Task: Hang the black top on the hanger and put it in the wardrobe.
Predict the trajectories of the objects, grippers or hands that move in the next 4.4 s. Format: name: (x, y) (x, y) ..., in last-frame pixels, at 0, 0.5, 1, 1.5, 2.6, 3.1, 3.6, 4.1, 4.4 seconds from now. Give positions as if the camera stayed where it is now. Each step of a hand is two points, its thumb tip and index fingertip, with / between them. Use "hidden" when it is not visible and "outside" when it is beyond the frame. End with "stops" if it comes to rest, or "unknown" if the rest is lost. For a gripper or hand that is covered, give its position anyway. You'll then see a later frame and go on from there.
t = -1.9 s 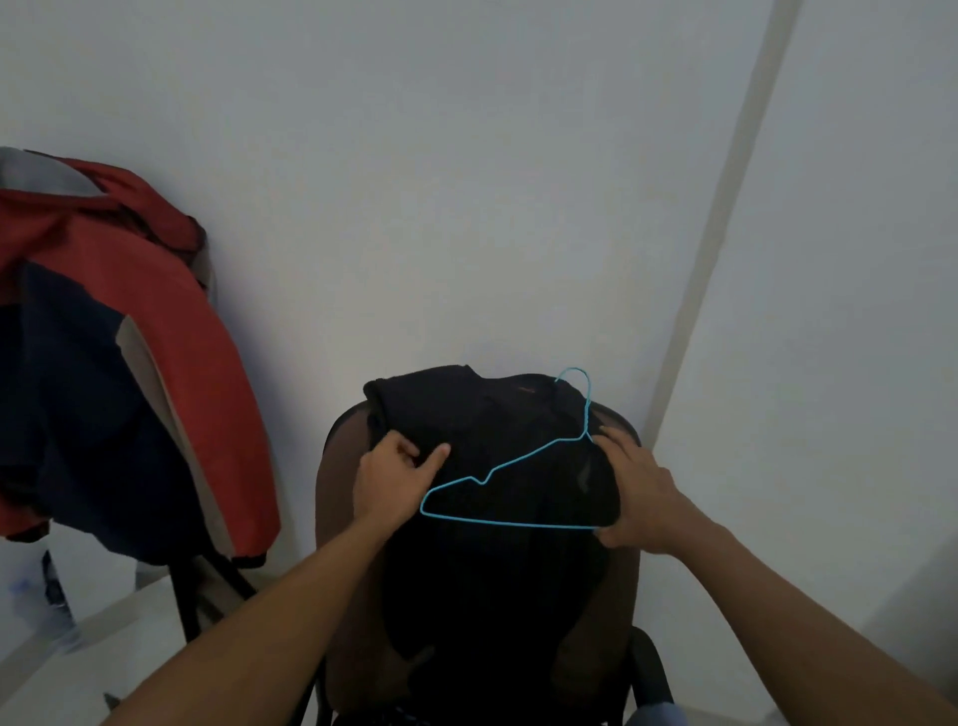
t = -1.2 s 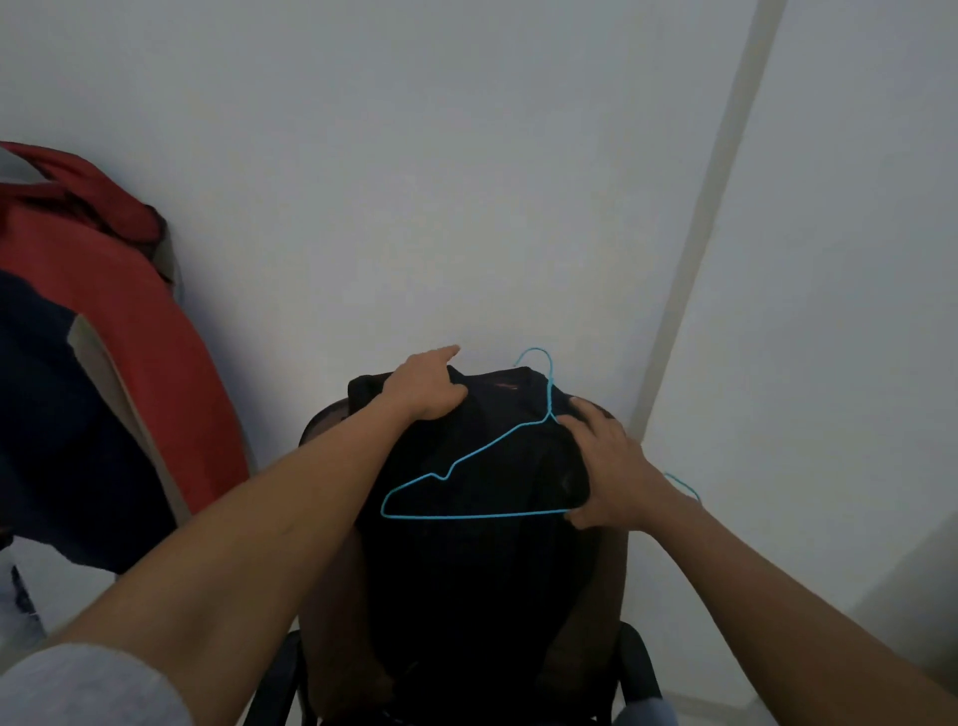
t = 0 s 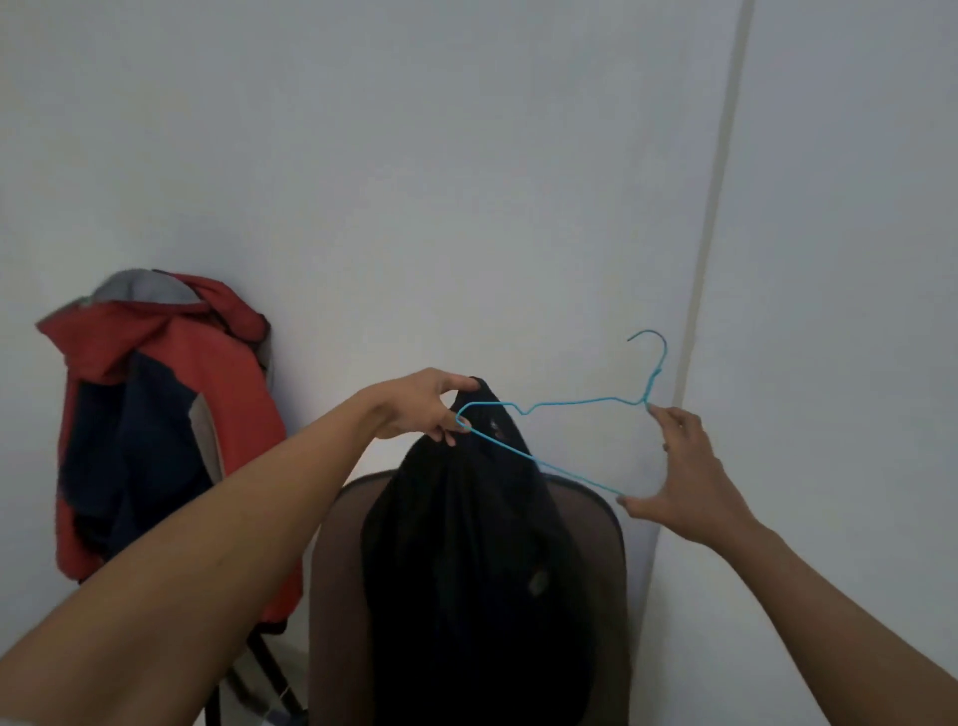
black long-sleeved top: (476, 584) (539, 459) (563, 300) (466, 249) (474, 316) (446, 331) (440, 329) (454, 327) (473, 325)
light blue wire hanger: (641, 431) (694, 219) outside outside outside outside outside outside outside
left hand: (460, 430)/(474, 385) (585, 282)/(584, 227) (714, 81)/outside outside (491, 89)/outside (449, 138)/outside (418, 167)/outside (423, 163)/outside (446, 156)/outside
right hand: (611, 505)/(647, 406) (666, 318)/(721, 159) (679, 121)/outside outside (747, 92)/(736, 60) (722, 102)/(705, 66) (711, 96)/(692, 50) (749, 53)/(724, 22) outside

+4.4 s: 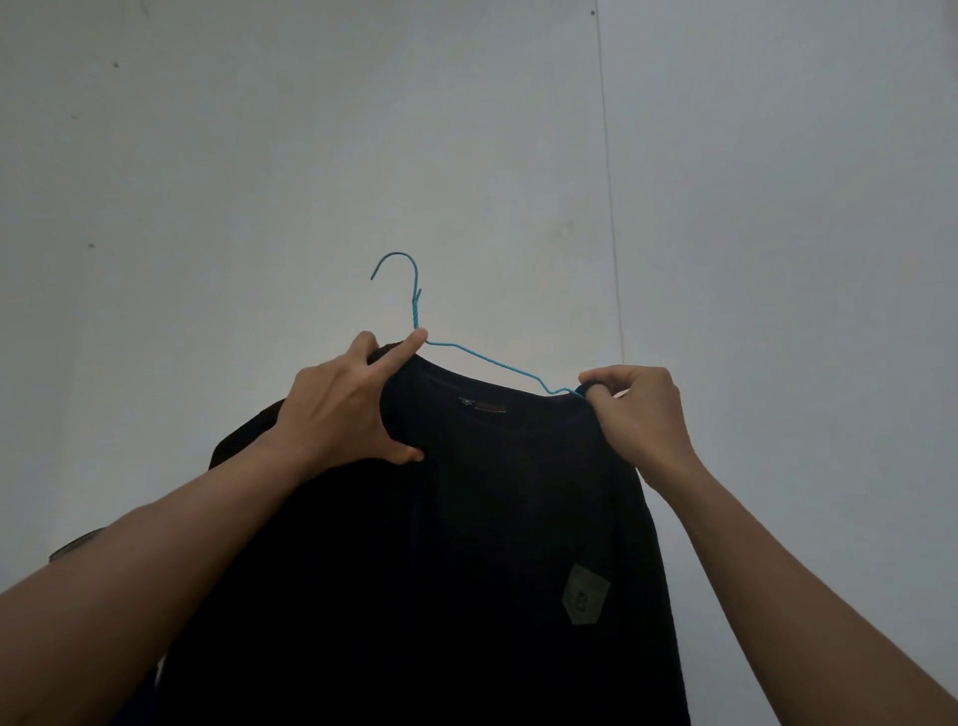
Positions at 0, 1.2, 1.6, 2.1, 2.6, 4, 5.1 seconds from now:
black long-sleeved top: (434, 576) (456, 642) (465, 668) (459, 644) (554, 689) hidden outside
light blue wire hanger: (418, 365) (482, 421) (478, 445) (481, 438) (571, 407) hidden hidden
left hand: (422, 462)/(415, 331) (411, 528)/(375, 433) (449, 529)/(453, 401) (468, 550)/(481, 412) (549, 531)/(555, 367) unknown
right hand: (599, 385)/(578, 377) (511, 407)/(500, 401) (499, 431)/(490, 427) (510, 438)/(522, 430) (750, 543)/(759, 504) unknown

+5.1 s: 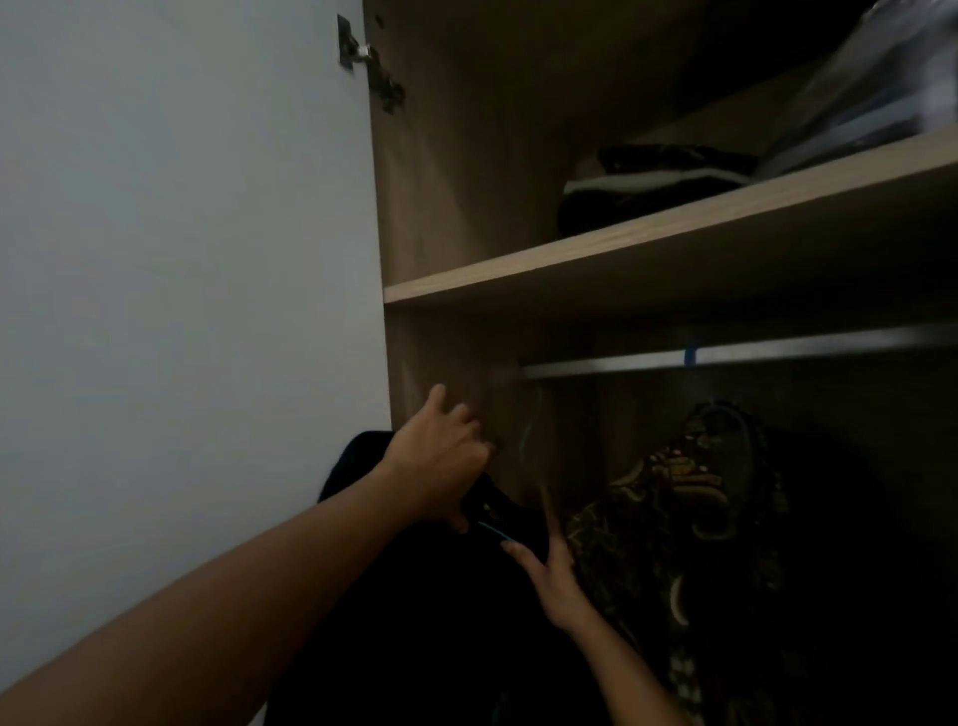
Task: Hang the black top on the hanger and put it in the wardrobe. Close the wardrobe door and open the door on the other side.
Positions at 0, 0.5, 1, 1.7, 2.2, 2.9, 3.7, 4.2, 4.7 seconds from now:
black long-sleeved top: (427, 621) (505, 575) (486, 620) (553, 619) (552, 632) (458, 603) outside stops
light blue wire hanger: (516, 464) (550, 437) (525, 439) hidden hidden hidden hidden hidden hidden
dark patterned shirt on a blue hanger: (696, 569) (696, 569) (696, 569) (696, 569) (688, 599) (537, 571) outside stops
white wardrobe door: (187, 374) (187, 374) (187, 374) (187, 374) (187, 374) (187, 374) (187, 374) (104, 560) outside
left hand: (472, 522)/(489, 436) (517, 461)/(512, 420) (495, 511)/(507, 419) (612, 509)/(616, 334) (673, 593)/(702, 470) (488, 539)/(485, 481) outside unknown

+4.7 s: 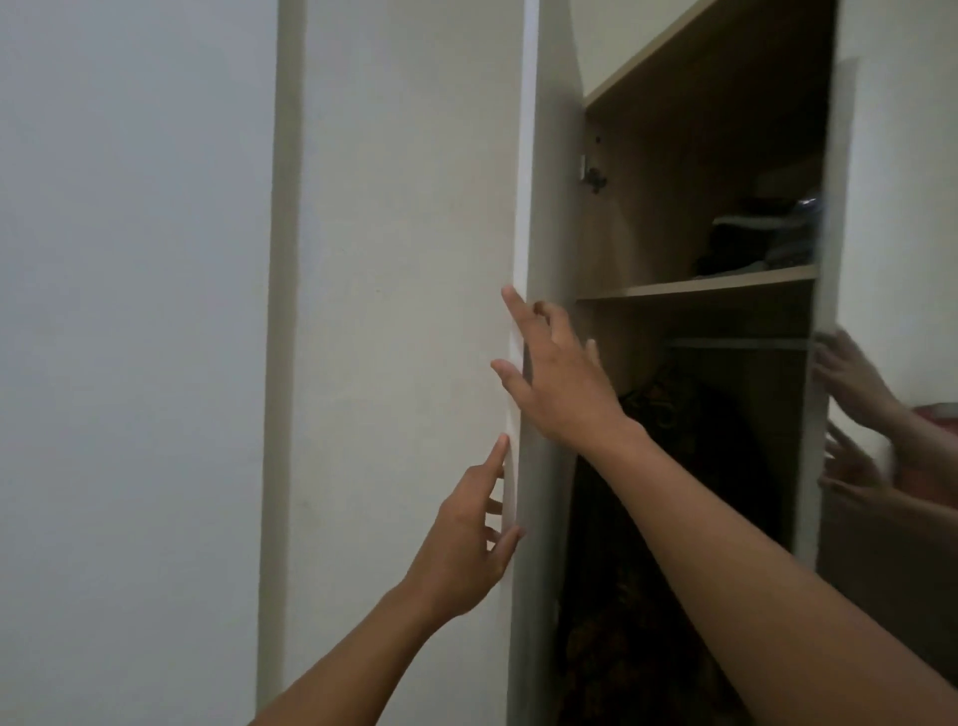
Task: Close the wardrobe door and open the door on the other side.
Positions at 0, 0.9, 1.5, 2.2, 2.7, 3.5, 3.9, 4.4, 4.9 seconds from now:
white wardrobe door: (542, 419) (700, 464) (697, 457) (692, 717) stops
left hand: (526, 526)/(506, 434) (838, 588)/(787, 474) (851, 603)/(798, 492) outside unknown
right hand: (493, 354)/(515, 277) (791, 362)/(790, 311) (798, 399)/(789, 355) unknown

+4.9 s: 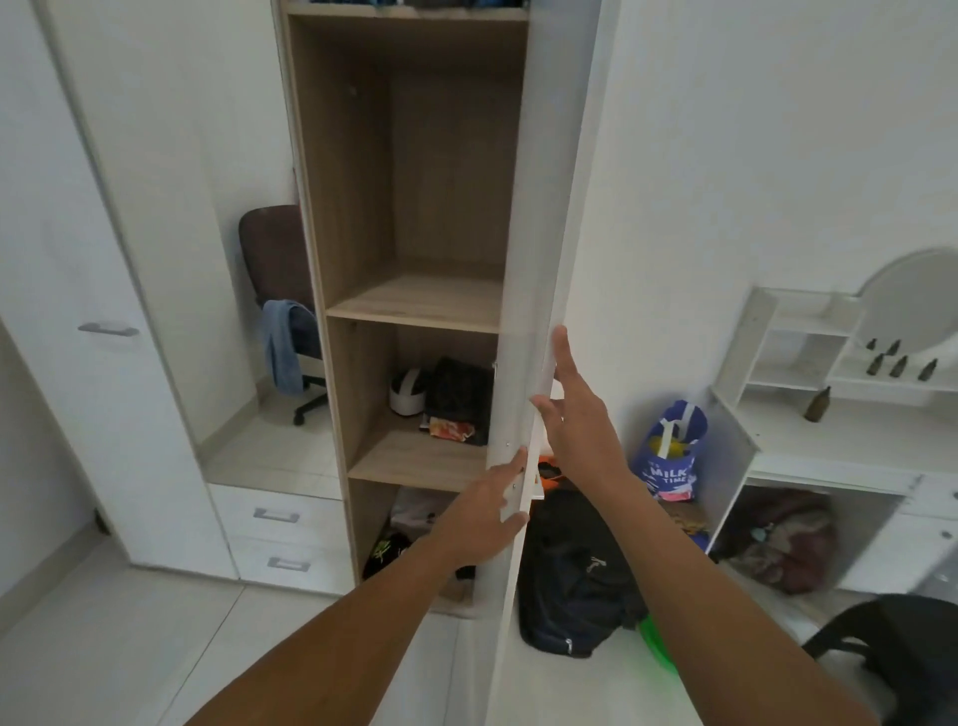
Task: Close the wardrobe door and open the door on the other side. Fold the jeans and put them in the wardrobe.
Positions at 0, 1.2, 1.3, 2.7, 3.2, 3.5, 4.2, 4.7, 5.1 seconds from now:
left hand: (533, 512)/(528, 443) outside outside outside outside outside outside outside unknown
right hand: (533, 391)/(563, 327) outside/(9, 672) outside outside outside outside outside outside outside

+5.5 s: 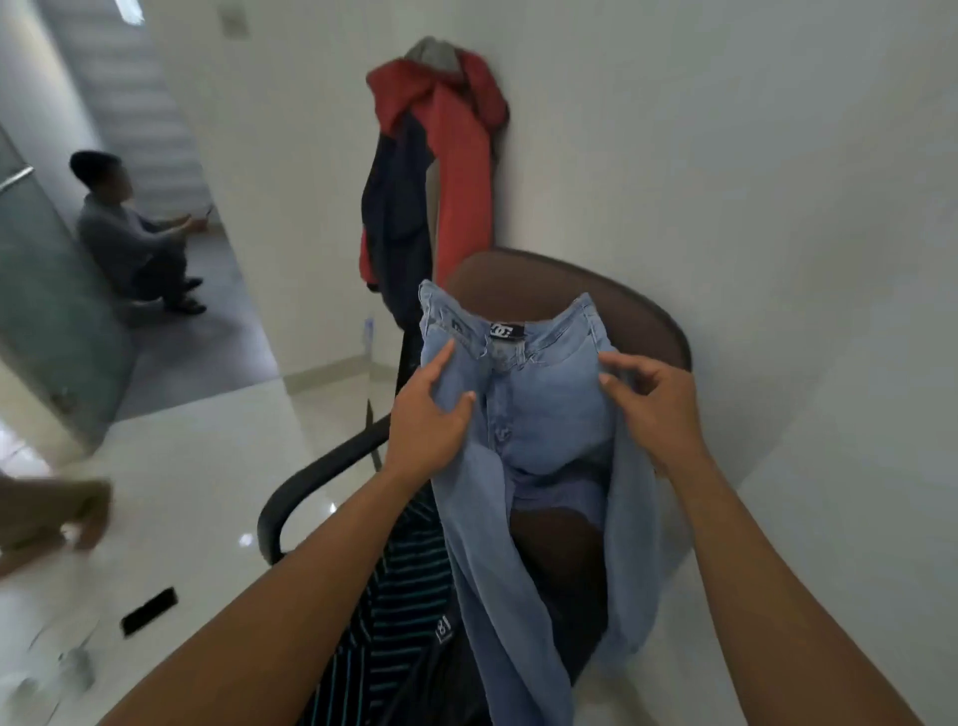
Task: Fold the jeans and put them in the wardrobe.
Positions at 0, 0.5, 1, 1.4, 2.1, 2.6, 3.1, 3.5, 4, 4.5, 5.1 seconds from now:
light blue jeans: (531, 472) (515, 394) (631, 330) (712, 508) (758, 288) hidden hidden hidden hidden hidden hidden
left hand: (471, 391)/(450, 339) (448, 205)/(440, 114) outside (464, 65)/outside unknown
right hand: (601, 380)/(597, 356) (656, 305)/(641, 317) outside unknown

